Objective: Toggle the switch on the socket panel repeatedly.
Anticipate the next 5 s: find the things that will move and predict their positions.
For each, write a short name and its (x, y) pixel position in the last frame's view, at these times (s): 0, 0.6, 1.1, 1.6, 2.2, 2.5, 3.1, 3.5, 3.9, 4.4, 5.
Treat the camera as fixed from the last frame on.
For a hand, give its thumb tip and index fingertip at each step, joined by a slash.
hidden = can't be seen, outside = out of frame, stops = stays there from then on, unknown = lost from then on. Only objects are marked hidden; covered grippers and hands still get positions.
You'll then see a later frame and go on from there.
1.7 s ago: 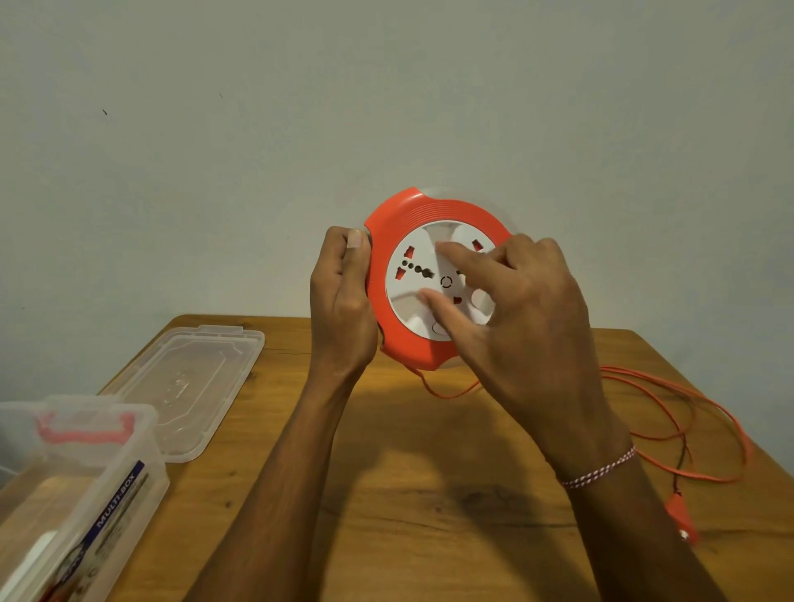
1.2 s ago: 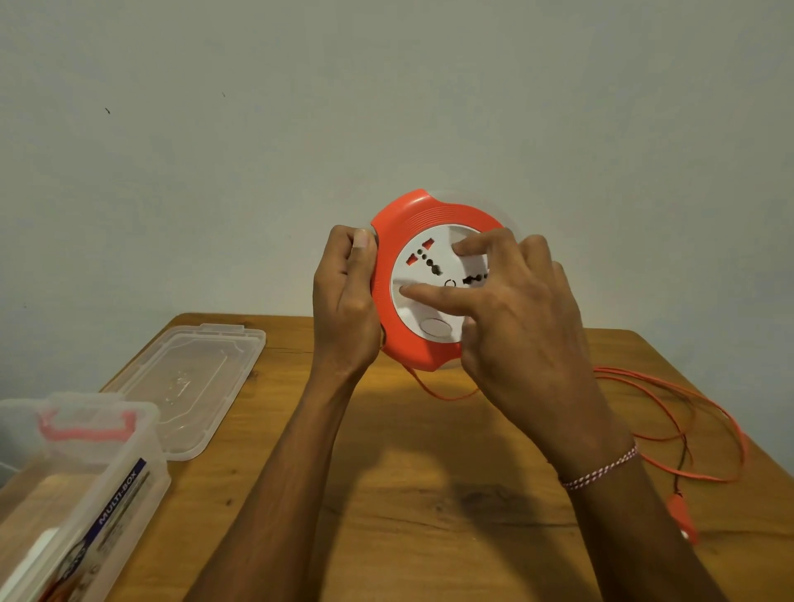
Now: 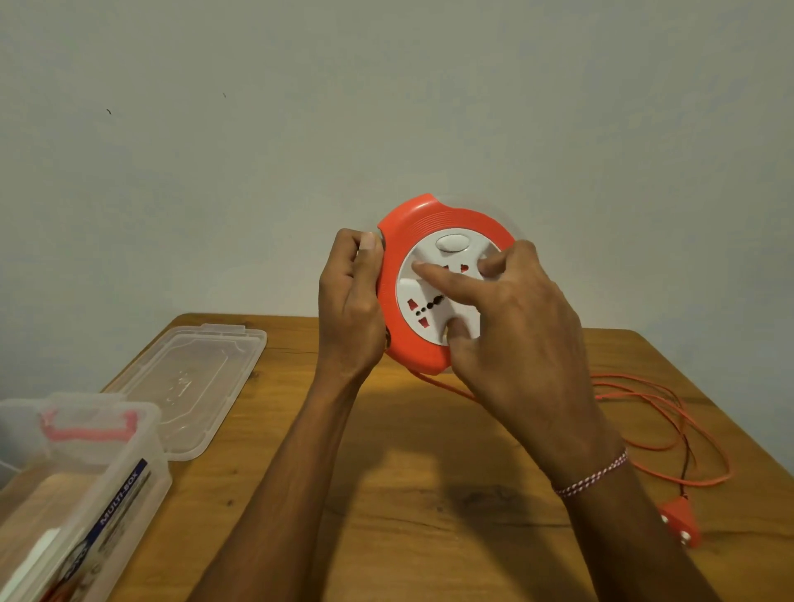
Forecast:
left hand: (367, 233)/(390, 240) (360, 233)/(383, 242) (367, 232)/(387, 239) (365, 232)/(387, 235) (362, 232)/(385, 237) (363, 231)/(385, 244) (368, 231)/(379, 226) (385, 236)/(398, 228) (379, 235)/(389, 226) stops
right hand: (434, 335)/(434, 258) (454, 320)/(443, 288) (450, 351)/(420, 289) (419, 284)/(466, 229) (454, 348)/(425, 284) (430, 310)/(445, 239) (435, 292)/(458, 236) (454, 342)/(440, 295) (448, 349)/(435, 271) (433, 287)/(467, 232) (445, 353)/(430, 270)

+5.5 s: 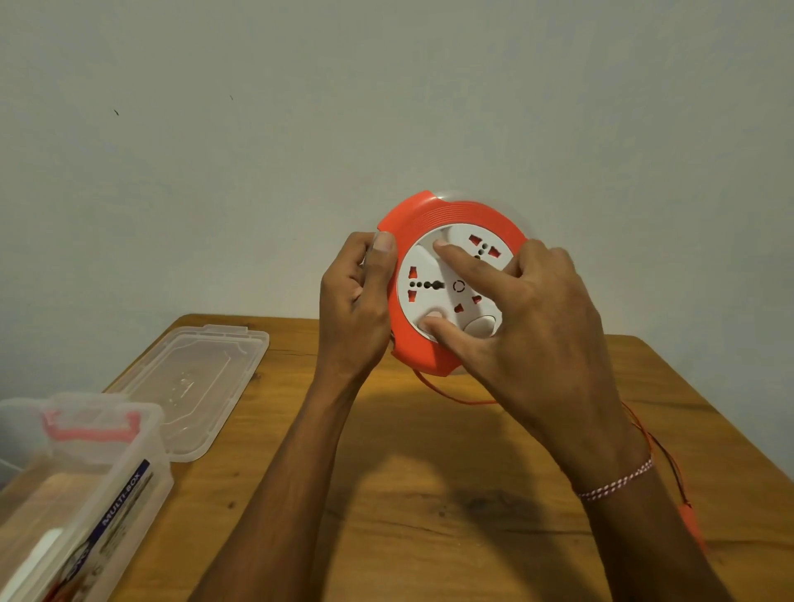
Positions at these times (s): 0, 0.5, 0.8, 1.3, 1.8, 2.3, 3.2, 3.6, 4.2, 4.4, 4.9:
right hand: (427, 317)/(459, 237) (449, 352)/(440, 314) (456, 361)/(431, 316) (421, 304)/(466, 243) (453, 368)/(432, 303) (417, 305)/(464, 236) (429, 318)/(482, 216) (449, 335)/(438, 314) (456, 378)/(425, 304) (445, 353)/(436, 268) (453, 331)/(446, 288)

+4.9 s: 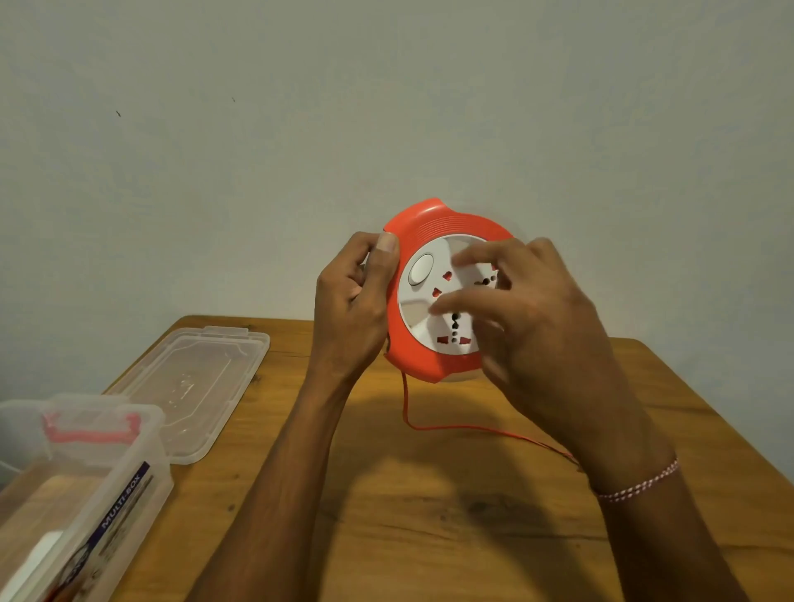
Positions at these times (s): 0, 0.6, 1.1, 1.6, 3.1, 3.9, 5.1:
orange and white round extension socket reel: (455, 290) (462, 291) (456, 291) (464, 293) (457, 291) (460, 298) (456, 316)
left hand: (383, 239)/(397, 238) (385, 236)/(404, 239) (383, 237)/(399, 231) (391, 237)/(408, 236) (385, 239)/(400, 238) (387, 238)/(406, 241) (340, 248)/(383, 260)
right hand: (455, 333)/(448, 290) (431, 319)/(458, 243) (459, 354)/(435, 293) (436, 327)/(454, 252) (457, 331)/(449, 290) (447, 338)/(443, 273) (467, 311)/(473, 281)

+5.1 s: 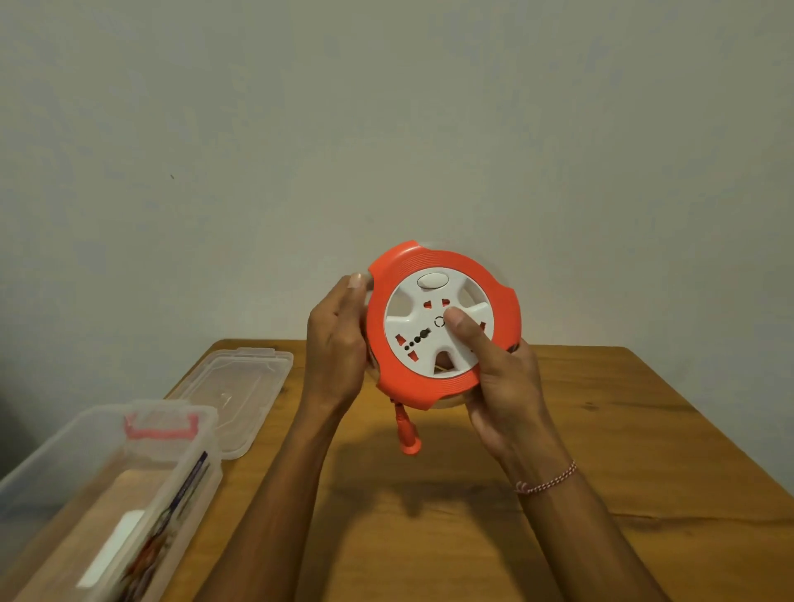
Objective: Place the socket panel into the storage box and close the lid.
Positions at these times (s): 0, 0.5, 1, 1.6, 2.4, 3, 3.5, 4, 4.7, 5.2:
orange and white round extension socket reel: (440, 323) (360, 355) (311, 394) (393, 375) (490, 335) (416, 442) (412, 448) (406, 457) stops
clear plastic storage box with red latches: (105, 503) (105, 503) (125, 490) (314, 450) (438, 457) (432, 460) (434, 462) (437, 469) stops
clear plastic box lid: (232, 397) (232, 397) (232, 397) (232, 397) (232, 397) (232, 397) (232, 397) (232, 397) (234, 382) (237, 380)
left hand: (354, 277)/(386, 284) (266, 375)/(244, 374) (186, 496)/(186, 490) (365, 485)/(353, 476) (407, 428)/(395, 408) (349, 394)/(362, 392) (347, 395)/(355, 387) (244, 381)/(233, 376) (230, 377)/(192, 384) (197, 412)/(158, 399)
right hand: (447, 318)/(454, 297) (363, 351)/(378, 328) (306, 397)/(330, 370) (396, 372)/(412, 353) (509, 301)/(510, 299) (416, 435)/(429, 418) (411, 441)/(430, 439) (297, 364)/(323, 342) (244, 358)/(264, 345) (265, 341)/(282, 334)

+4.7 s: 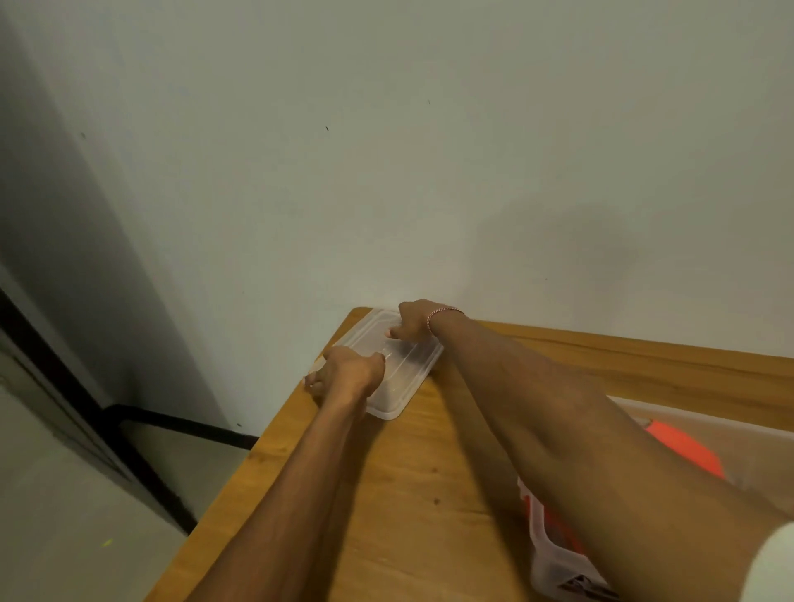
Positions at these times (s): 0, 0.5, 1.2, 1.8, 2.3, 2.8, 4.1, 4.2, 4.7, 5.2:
orange and white round extension socket reel: (664, 472) (664, 472) (664, 472) (664, 472) (664, 472) (664, 472) (664, 472) (664, 472) (658, 491) (594, 462)
clear plastic storage box with red latches: (670, 515) (670, 515) (670, 515) (670, 515) (670, 515) (670, 515) (661, 515) (661, 516) (671, 519) (607, 485)
clear plastic box lid: (381, 359) (384, 357) (529, 306) (698, 415) (692, 482) (678, 482) (682, 472) (682, 473) (695, 477) (624, 447)
left hand: (381, 356)/(342, 358) (348, 388)/(312, 369) (375, 247)/(407, 277) (558, 359)/(561, 370) (563, 418)/(559, 425) (555, 429)/(549, 426) (569, 461)/(521, 407) (567, 460)/(526, 403) (563, 459)/(539, 398) (506, 437)/(475, 382)
right hand: (388, 332)/(404, 319) (409, 316)/(425, 309) (691, 232)/(625, 281) outside outside outside outside outside outside (754, 491)/outside

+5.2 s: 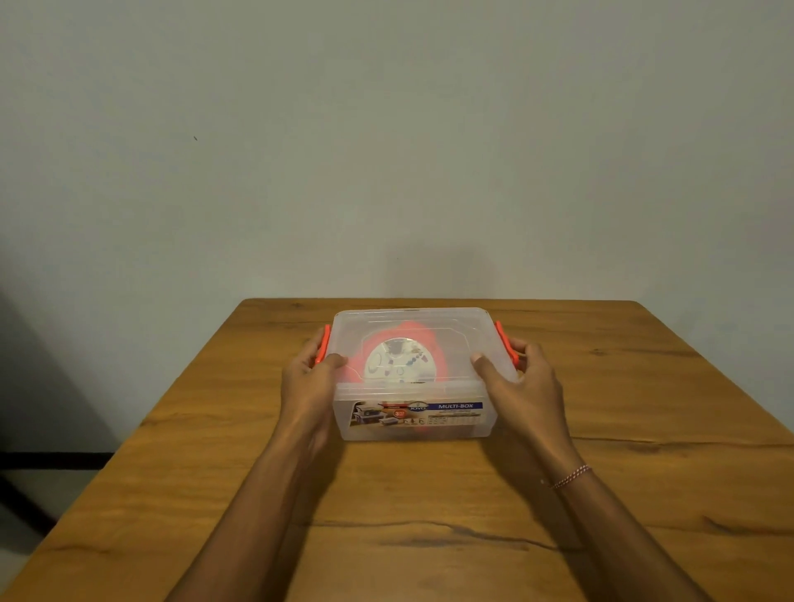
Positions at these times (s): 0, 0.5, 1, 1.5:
orange and white round extension socket reel: (401, 364) (299, 319) (275, 295) (264, 290)
clear plastic storage box with red latches: (416, 381) (312, 333) (287, 306) (275, 301)
clear plastic box lid: (414, 349) (312, 304) (287, 279) (276, 274)
left hand: (344, 358)/(325, 327) (247, 317)/(239, 309) (224, 289)/(229, 290) (215, 283)/(226, 295)
right hand: (475, 356)/(502, 338) (333, 324)/(369, 295) (301, 293)/(346, 268) (287, 287)/(334, 267)

